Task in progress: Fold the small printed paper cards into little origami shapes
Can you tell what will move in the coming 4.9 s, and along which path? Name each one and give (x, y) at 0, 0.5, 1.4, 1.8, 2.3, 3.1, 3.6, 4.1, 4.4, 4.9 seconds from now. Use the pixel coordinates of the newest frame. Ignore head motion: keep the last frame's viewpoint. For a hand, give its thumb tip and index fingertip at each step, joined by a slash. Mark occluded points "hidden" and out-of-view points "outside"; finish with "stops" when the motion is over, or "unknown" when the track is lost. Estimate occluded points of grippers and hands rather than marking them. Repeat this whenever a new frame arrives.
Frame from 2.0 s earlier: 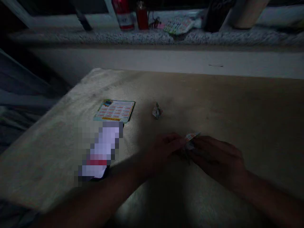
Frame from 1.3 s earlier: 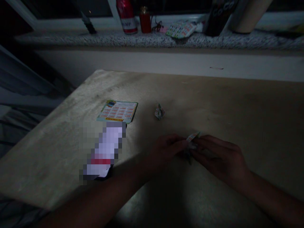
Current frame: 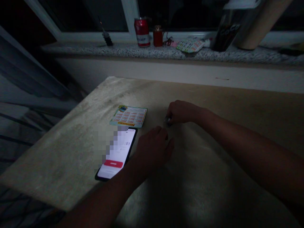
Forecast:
green and white printed paper card: (129, 116) (129, 116) (129, 116) (129, 116) (136, 114) (136, 114) (188, 117) (211, 145) (210, 151) (210, 154)
left hand: (171, 139)/(167, 138) (172, 141)/(172, 126) (147, 118)/(146, 117) (146, 115)/(145, 117) (136, 115)/(136, 120) (139, 114)/(135, 111) (186, 123)/(184, 127) (208, 140)/(197, 133) (206, 144)/(201, 145) (200, 143)/(196, 146)
right hand: (169, 123)/(168, 119) (171, 120)/(169, 121) (177, 124)/(177, 119) (184, 128)/(183, 123) (189, 132)/(187, 130) (197, 140)/(198, 143) (200, 142)/(189, 126) (212, 143)/(208, 135) (212, 145)/(205, 140) (211, 145)/(209, 146)

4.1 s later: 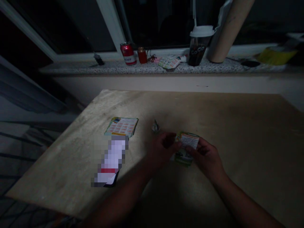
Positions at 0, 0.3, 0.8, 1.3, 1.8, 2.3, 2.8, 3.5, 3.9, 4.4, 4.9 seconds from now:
green and white printed paper card: (186, 148) (184, 152) (183, 153) (182, 153) (182, 154) (181, 155) (181, 157) (180, 155) (179, 156) (178, 157) (179, 153)
left hand: (182, 145)/(177, 138) (182, 148)/(181, 148) (178, 147)/(177, 149) (176, 147)/(177, 151) (176, 148)/(177, 152) (176, 148)/(176, 152) (176, 150)/(176, 154) (175, 149)/(176, 153) (175, 149)/(176, 153) (174, 148)/(174, 153) (175, 143)/(173, 148)
right hand: (186, 147)/(184, 140) (187, 148)/(183, 144) (186, 148)/(186, 149) (184, 150)/(184, 152) (183, 150)/(184, 151) (183, 151)/(184, 152) (185, 150)/(185, 153) (186, 149)/(186, 154) (188, 149)/(189, 157) stops

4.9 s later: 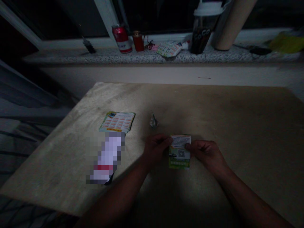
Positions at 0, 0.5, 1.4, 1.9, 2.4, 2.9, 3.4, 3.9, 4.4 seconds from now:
green and white printed paper card: (180, 151) (179, 149) (183, 148) (186, 147) (185, 156) (182, 160) stops
left hand: (174, 139)/(172, 144) (173, 138)/(171, 141) (174, 142)/(171, 148) (178, 150)/(176, 144) (179, 146)/(178, 149) (177, 147)/(176, 153) (177, 145)/(176, 148) stops
right hand: (186, 146)/(190, 155) (192, 141)/(189, 150) (189, 152)/(185, 151) (187, 151)/(186, 149) (188, 151)/(186, 148) (189, 148)/(189, 151) (190, 147)/(186, 146) (192, 148)/(189, 147) (190, 152)/(189, 149)

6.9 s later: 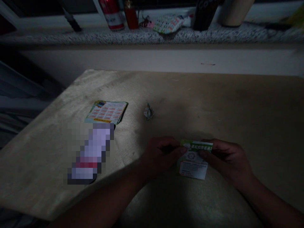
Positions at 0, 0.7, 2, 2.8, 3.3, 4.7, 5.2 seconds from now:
green and white printed paper card: (194, 159) (197, 161) (192, 158) (187, 147) (192, 154) (194, 160) (189, 160)
left hand: (187, 150)/(180, 157) (188, 150)/(183, 158) (182, 143)/(179, 150) (176, 136)/(172, 142) (181, 139)/(178, 145) (186, 152)/(189, 149) (182, 150)/(184, 145)
right hand: (198, 154)/(197, 152) (196, 154)/(196, 155) (198, 153)/(198, 160) (200, 150)/(197, 153) (208, 153)/(203, 152) (204, 153)/(203, 150) (199, 151)/(197, 147)

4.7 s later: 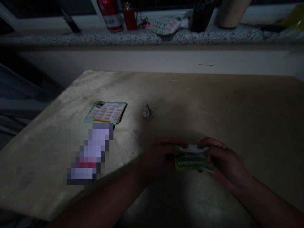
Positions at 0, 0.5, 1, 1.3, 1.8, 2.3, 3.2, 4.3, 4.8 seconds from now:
green and white printed paper card: (192, 158) (188, 158) (189, 158) (187, 153) (188, 152) stops
left hand: (184, 150)/(187, 147) (180, 148)/(182, 143) (184, 148)/(188, 147) (179, 144)/(176, 135) (189, 162)/(192, 158) (190, 165)/(197, 158) (190, 163)/(196, 157) (189, 165)/(193, 152) (189, 165)/(198, 157)
right hand: (202, 151)/(201, 148) (197, 149)/(195, 146) (198, 147)/(199, 150) (195, 145)/(194, 139) (201, 148)/(201, 150) (199, 147)/(199, 150) (200, 144)/(193, 142) (201, 163)/(194, 140) (200, 165)/(195, 137)

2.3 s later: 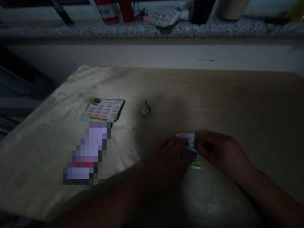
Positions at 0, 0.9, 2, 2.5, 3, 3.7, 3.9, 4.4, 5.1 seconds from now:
green and white printed paper card: (189, 149) (189, 149) (189, 149) (188, 148) (189, 149) (197, 149) (200, 150) (202, 145) (198, 143)
left hand: (190, 162)/(196, 155) (189, 160)/(196, 154) (189, 162)/(192, 150) (189, 162)/(197, 154) (189, 161)/(191, 149) (187, 142)/(185, 142) (194, 148)/(191, 144) (193, 152)/(197, 156) (194, 148)/(192, 146)
right hand: (199, 145)/(199, 147) (199, 141)/(193, 139) (200, 160)/(193, 137) (200, 162)/(194, 134) (198, 143)/(194, 135) (202, 139)/(201, 138) (202, 145)/(201, 143) (209, 140)/(212, 142) (204, 146)/(204, 150)

